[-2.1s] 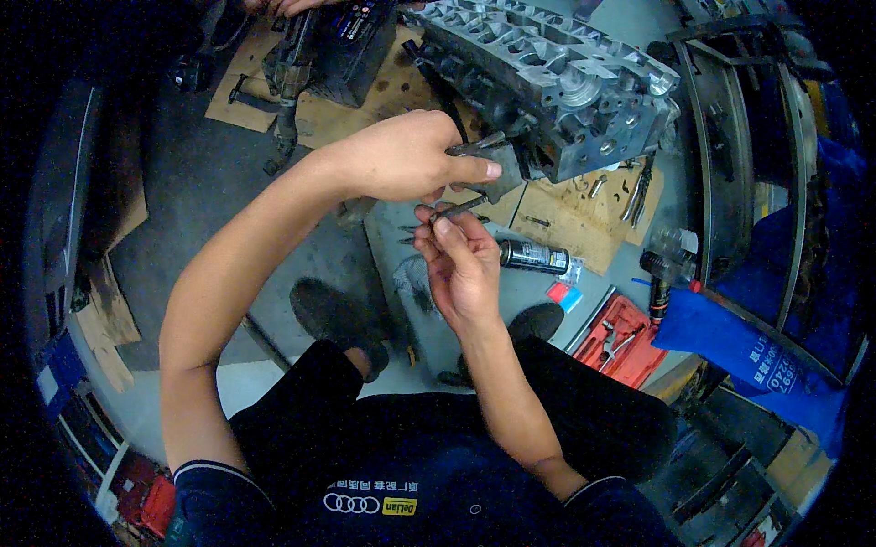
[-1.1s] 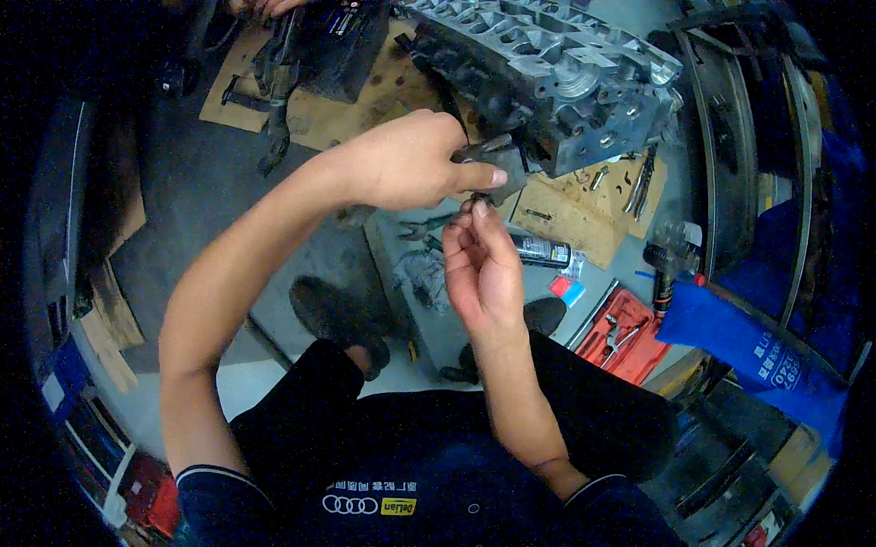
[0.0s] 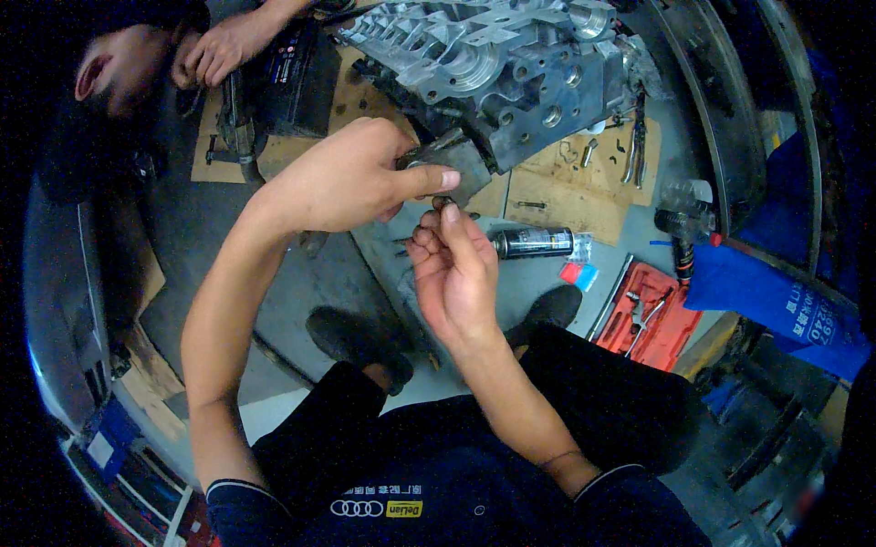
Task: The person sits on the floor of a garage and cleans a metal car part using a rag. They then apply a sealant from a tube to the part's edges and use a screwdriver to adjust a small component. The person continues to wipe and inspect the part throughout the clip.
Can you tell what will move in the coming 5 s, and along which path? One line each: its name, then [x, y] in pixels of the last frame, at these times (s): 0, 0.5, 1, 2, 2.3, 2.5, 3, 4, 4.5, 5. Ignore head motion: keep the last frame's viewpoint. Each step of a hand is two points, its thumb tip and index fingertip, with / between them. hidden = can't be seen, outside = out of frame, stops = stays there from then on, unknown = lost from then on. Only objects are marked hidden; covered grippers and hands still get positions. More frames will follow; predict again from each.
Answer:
grey metal bracket: [456, 167] [458, 165] [454, 163] [455, 164] [453, 163] [454, 165] [455, 163] [454, 165] [421, 186] [399, 197]
long dark bolt: [442, 202] [441, 198] [435, 197] hidden hidden hidden hidden hidden hidden [382, 256]
left hand: [451, 185]/[389, 202] [447, 183]/[405, 187] [449, 182]/[401, 190] [448, 185]/[399, 192] [443, 182]/[409, 183] [442, 182]/[409, 184] [446, 183]/[398, 190] [446, 183]/[393, 197] [418, 208]/[376, 220] [398, 216]/[357, 223]
right hand: [454, 209]/[440, 213] [447, 203]/[435, 210] [443, 200]/[435, 214] [441, 201]/[439, 213] [438, 202]/[437, 215] [440, 202]/[436, 214] [444, 203]/[428, 212] [438, 203]/[439, 217] [415, 222]/[418, 236] [364, 269]/[369, 278]

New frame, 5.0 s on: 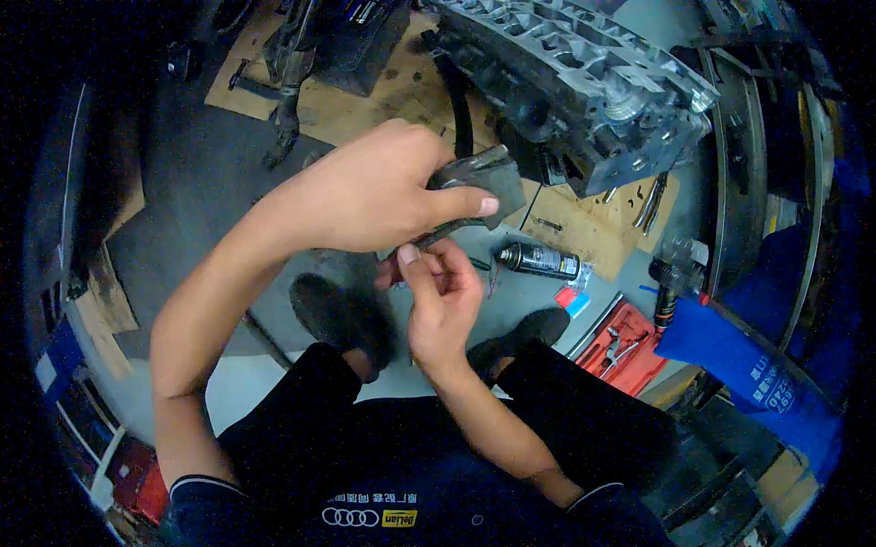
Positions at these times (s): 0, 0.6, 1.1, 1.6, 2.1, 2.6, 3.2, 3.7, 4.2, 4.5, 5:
grey metal bracket: [482, 185] [437, 161] [439, 165] [442, 167] [443, 168] [446, 167] [444, 169] [444, 170] [443, 172] [441, 179] [357, 262]
long dark bolt: [430, 239] [550, 198] [555, 196] [550, 198] stops
left hand: [479, 205]/[421, 198] [430, 187]/[379, 194] [437, 188]/[382, 196] [439, 192]/[386, 199] [437, 193]/[387, 198] [442, 193]/[387, 198] [442, 194]/[388, 199] [441, 194]/[392, 198] [438, 197]/[401, 196] [430, 204]/[394, 199] [352, 287]/[337, 263]
right hand: [407, 249]/[408, 259] [527, 209]/[511, 198] [557, 199]/[540, 191] [565, 202]/[543, 183] [559, 199]/[542, 188] [561, 194]/[546, 182] [557, 192]/[550, 188] [561, 188]/[548, 187] [561, 194]/[550, 189] [563, 203]/[549, 186] [549, 207]/[521, 191]

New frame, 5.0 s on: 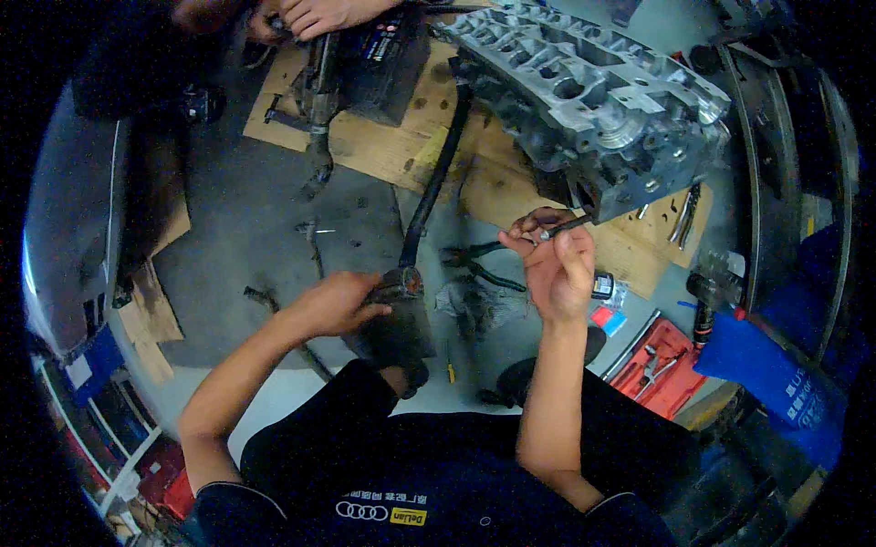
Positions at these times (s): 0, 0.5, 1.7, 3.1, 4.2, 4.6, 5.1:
long dark bolt: [565, 226] [564, 228] [533, 214] hidden [568, 214] [567, 214] [560, 214]
left hand: [389, 310]/[376, 288] [366, 298]/[364, 277] [528, 228]/[527, 218] [538, 201]/[535, 229] [572, 225]/[558, 240] [557, 224]/[542, 211] [563, 217]/[555, 237]
right hand: [570, 235]/[543, 220] [582, 245]/[552, 220] [523, 229]/[512, 218] [491, 227]/[479, 221] [501, 235]/[487, 228] [484, 231]/[474, 227] [486, 236]/[474, 235]

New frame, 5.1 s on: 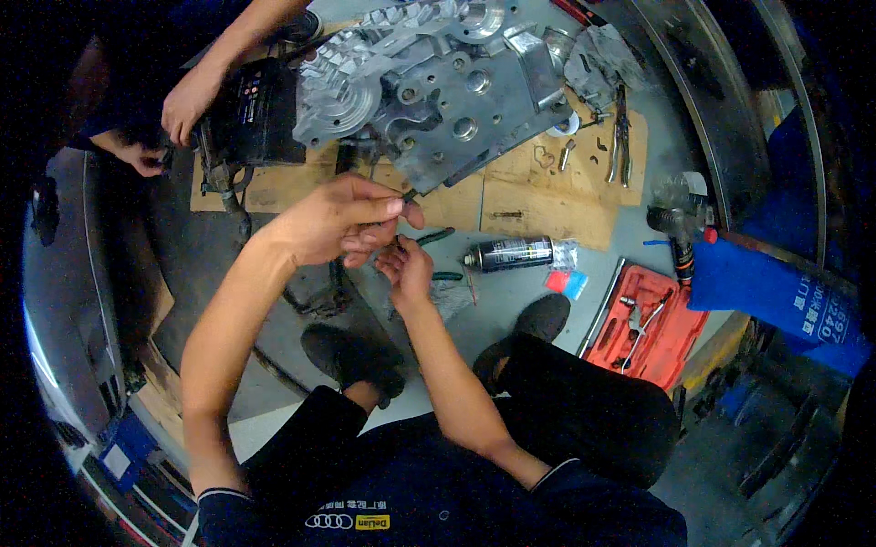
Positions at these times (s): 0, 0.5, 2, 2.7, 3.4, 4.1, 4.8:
left hand: [400, 201]/[415, 222] [401, 208]/[406, 208] [401, 203]/[407, 223] [393, 218]/[378, 211] [418, 202]/[402, 198] [420, 200]/[406, 201] [409, 186]/[407, 205]

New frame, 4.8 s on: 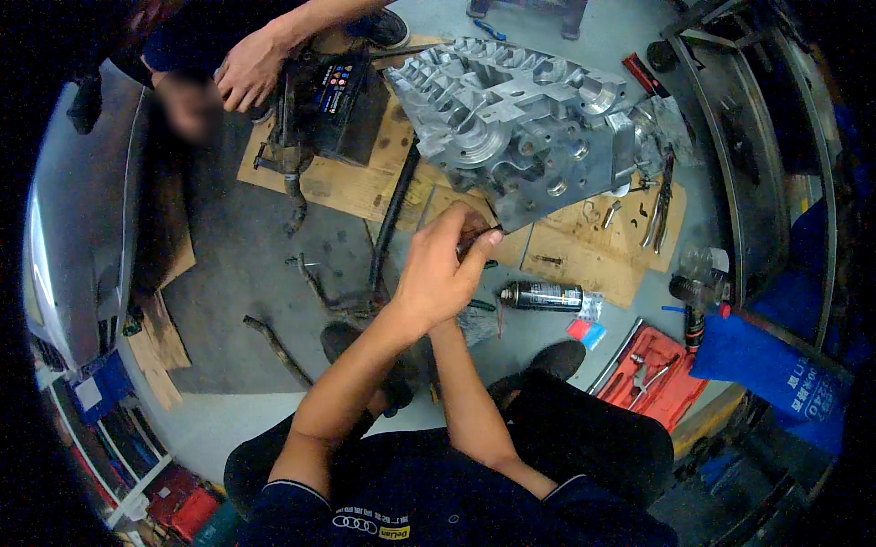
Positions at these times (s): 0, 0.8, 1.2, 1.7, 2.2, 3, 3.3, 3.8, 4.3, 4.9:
left hand: [489, 220]/[479, 236] [463, 211]/[458, 241] [457, 215]/[445, 225] [469, 222]/[468, 249] [466, 236]/[479, 253] [488, 241]/[480, 226] [487, 237]/[476, 228] [485, 237]/[474, 232] [484, 230]/[477, 253] [480, 229]/[464, 216]
right hand: [441, 265]/[425, 269] [421, 262]/[411, 261] [419, 261]/[409, 259] [433, 264]/[422, 264] [434, 265]/[421, 268] [440, 263]/[429, 266] [440, 263]/[429, 265] [437, 260]/[426, 260] [406, 258]/[418, 243] [619, 293]/[621, 287]

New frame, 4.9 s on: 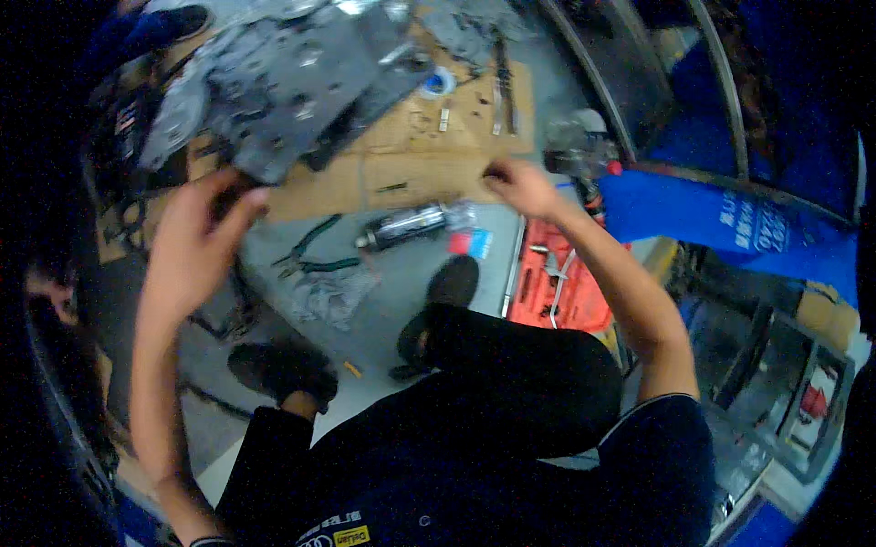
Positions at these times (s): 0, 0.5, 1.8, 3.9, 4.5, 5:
small chrome socket tool: hidden hidden [382, 216] [351, 277] [356, 286] [353, 285]
left hand: [257, 199]/[242, 193] [232, 223]/[211, 220] [249, 235]/[251, 222] [270, 233]/[286, 232] [271, 240]/[279, 204] [271, 223]/[284, 221]
right hand: [484, 192]/[486, 186] [527, 248]/[530, 236] [400, 222]/[394, 205] [352, 294]/[347, 278] [358, 297]/[354, 280] [356, 293]/[359, 281]

